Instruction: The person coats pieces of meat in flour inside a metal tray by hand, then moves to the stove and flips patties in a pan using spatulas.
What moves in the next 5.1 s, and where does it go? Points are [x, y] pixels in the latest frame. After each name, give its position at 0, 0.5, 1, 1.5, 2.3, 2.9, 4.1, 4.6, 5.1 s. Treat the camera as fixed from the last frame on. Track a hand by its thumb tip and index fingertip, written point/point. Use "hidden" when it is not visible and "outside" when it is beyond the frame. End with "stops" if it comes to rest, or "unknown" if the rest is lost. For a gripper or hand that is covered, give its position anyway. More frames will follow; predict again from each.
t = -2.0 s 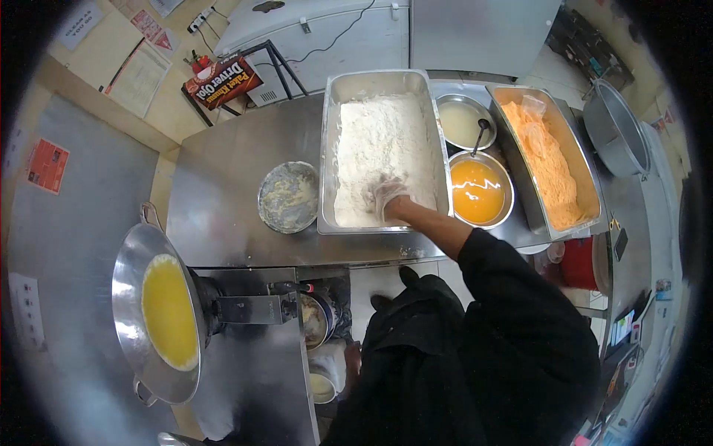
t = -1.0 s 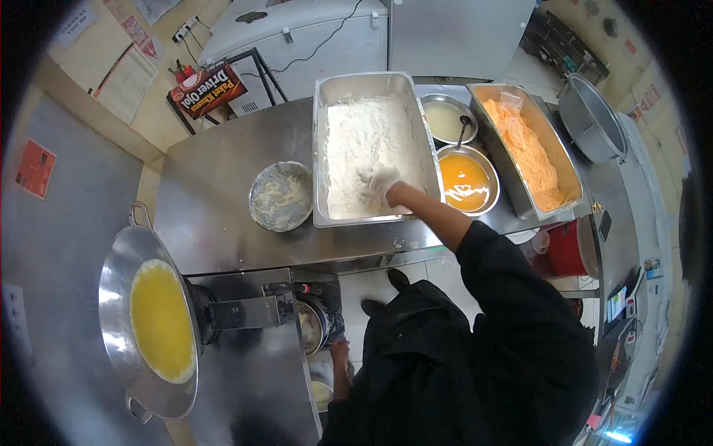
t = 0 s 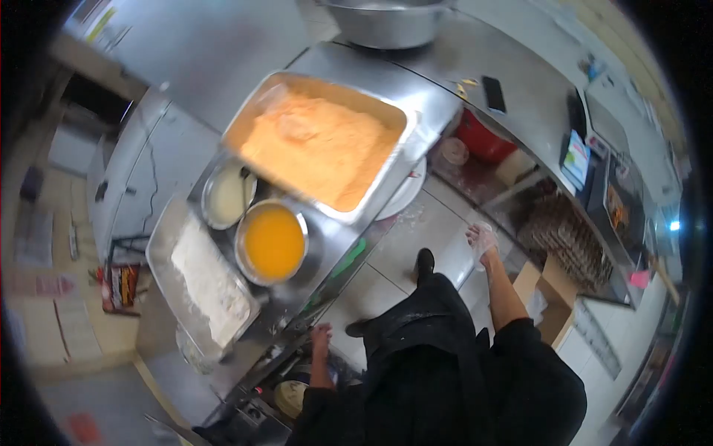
mesh strainer with red handle: [412, 175] [415, 160] [388, 163] [350, 218] [358, 238] stops
large white bucket lid: [402, 192] [402, 192] [402, 192] [402, 192] [402, 192] [405, 164] hidden [388, 151] [380, 150]
left hand: [330, 324]/[332, 323] [390, 209]/[393, 215] [394, 226]/[392, 227] [425, 252]/[423, 255] [398, 238]/[396, 242] [378, 204]/[386, 204] [360, 202]/[363, 201] [371, 194]/[379, 189] [374, 192]/[381, 189]
right hand: [475, 223]/[473, 222] [420, 172]/[420, 167] [399, 189]/[396, 189] [364, 242]/[361, 241] [408, 232]/[408, 232] [438, 212]/[437, 213] [402, 183]/[402, 177] [458, 170]/[463, 167] [461, 164]/[462, 164]

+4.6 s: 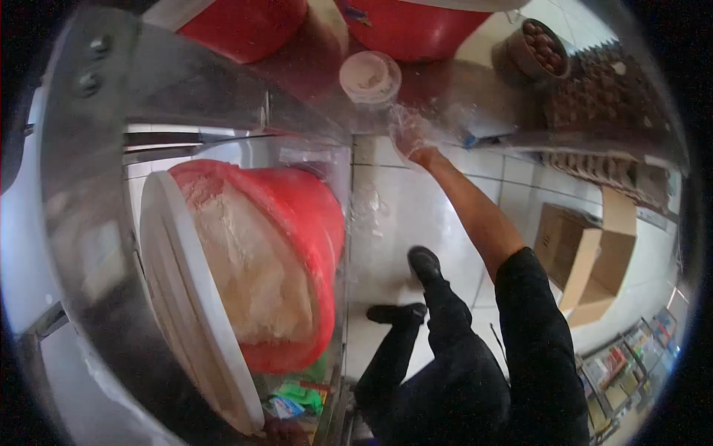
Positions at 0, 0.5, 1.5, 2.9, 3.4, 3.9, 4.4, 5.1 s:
large white bucket lid: [195, 303] [190, 294] hidden hidden hidden hidden [322, 370] [322, 370]
clear plastic measuring jug: [370, 81] [383, 85] [263, 275] hidden [334, 387] hidden hidden outside
left hand: [247, 432]/[249, 421] [248, 414]/[252, 397] [257, 427]/[260, 415] outside/[256, 442] [264, 435]/[265, 430] outside outside outside
right hand: [395, 126]/[400, 111] [392, 95]/[393, 92] [254, 282]/[233, 224] [274, 366]/[259, 348] [383, 377]/[368, 358] unknown

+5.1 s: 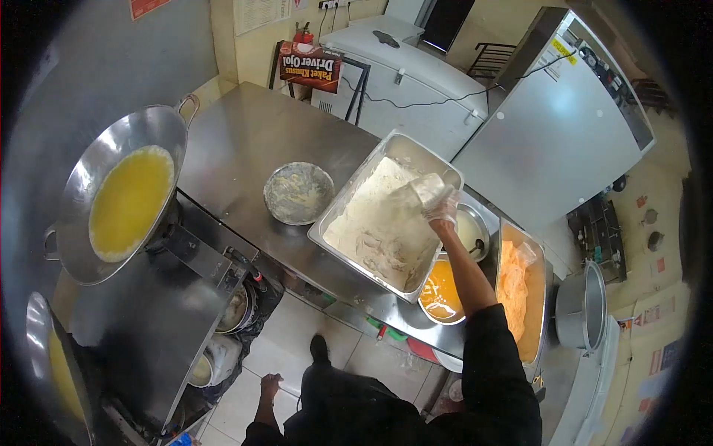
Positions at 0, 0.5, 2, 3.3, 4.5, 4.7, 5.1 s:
large white bucket lid: [449, 360] hidden [481, 370] [492, 371] hidden hidden hidden
clear plastic measuring jug: [420, 194] [435, 185] outside [508, 389] hidden hidden hidden
left hand: [280, 373]/[282, 377] [289, 364]/[290, 369] [451, 368]/[447, 363] [381, 364]/[376, 364] [282, 321]/[283, 322] [289, 318]/[288, 319] [273, 307]/[275, 311]
right hand: [440, 189]/[439, 187] [441, 203]/[458, 181] outside [504, 391]/[499, 389] [415, 228]/[411, 223] [422, 215]/[416, 212] [409, 241]/[405, 239]

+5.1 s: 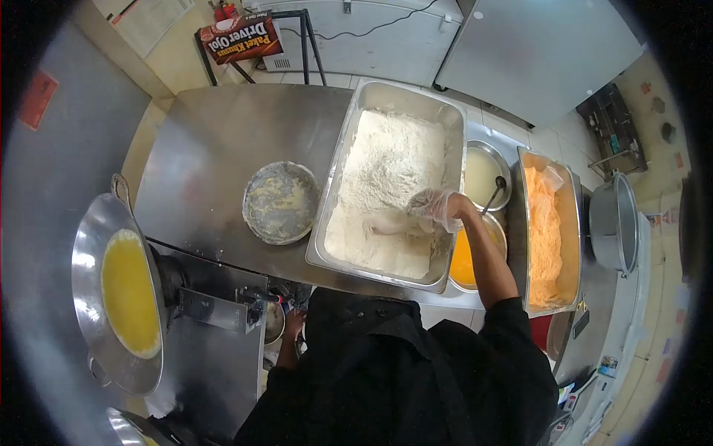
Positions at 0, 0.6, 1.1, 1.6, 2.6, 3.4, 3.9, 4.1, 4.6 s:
rounded piece of meat: hidden hidden hidden hidden hidden [404, 193] [493, 166] [480, 172] [473, 169]
left hand: [303, 310]/[306, 311] [298, 300]/[301, 302] [304, 301]/[304, 304] [305, 299]/[307, 304] [303, 301]/[303, 304] [306, 305]/[307, 305] [312, 314]/[312, 314] [315, 317]/[317, 318] [323, 326]/[317, 329]
right hand: [420, 217]/[415, 211] [417, 216]/[420, 199] [406, 243]/[411, 239] [408, 243]/[414, 237] [373, 240]/[372, 236] [411, 197]/[411, 187] [502, 159]/[501, 160] [492, 169]/[492, 169] [491, 172]/[492, 171]

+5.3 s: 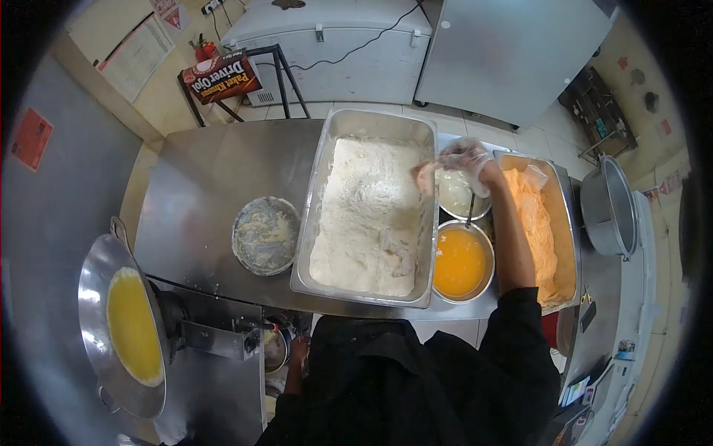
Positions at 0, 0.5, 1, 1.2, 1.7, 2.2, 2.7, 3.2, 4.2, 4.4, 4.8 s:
rounded piece of meat: [424, 178] [374, 195] stops
oblong piece of meat: hidden hidden hidden hidden hidden hidden hidden [384, 218] hidden hidden [464, 186]
small piece of meat: hidden hidden hidden hidden hidden hidden hidden [372, 215] hidden hidden [455, 181]
right hand: [445, 162]/[445, 157] [385, 190]/[389, 189] [406, 224]/[408, 219] [404, 240]/[401, 235] [380, 258]/[369, 246] [389, 233]/[385, 226] [370, 251]/[368, 247] [389, 212]/[379, 205] [466, 192]/[468, 190] [462, 192]/[463, 191] [461, 185]/[465, 182]

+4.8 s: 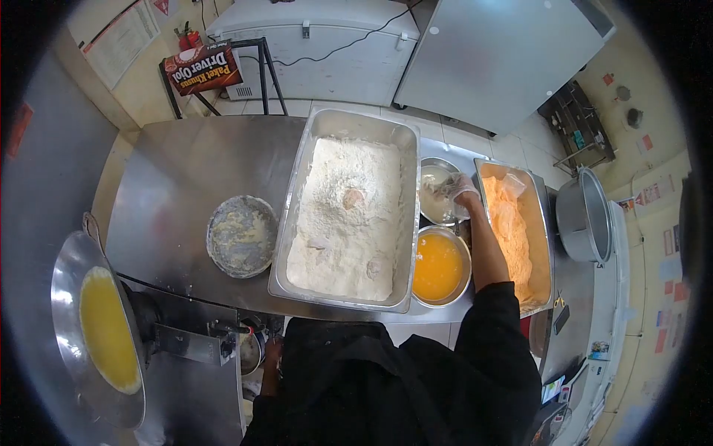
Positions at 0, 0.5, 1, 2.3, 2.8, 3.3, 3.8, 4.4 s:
oblong piece of meat: [444, 192] [398, 181] [370, 204] stops
small piece of meat: [436, 187] [381, 179] [354, 182] stops
flour-coated piece of meat: [317, 244] [317, 244] [317, 244] hidden [343, 236] [339, 239] [336, 243] [334, 244]
flour-coated piece of meat: [377, 268] [377, 268] [377, 268] [366, 256] hidden hidden hidden hidden
right hand: [442, 191]/[446, 188] [404, 171]/[406, 166] [368, 191]/[365, 183] [364, 258]/[364, 250] [348, 241]/[349, 236] [336, 254]/[336, 247] [336, 250]/[334, 239] [334, 243]/[328, 244]

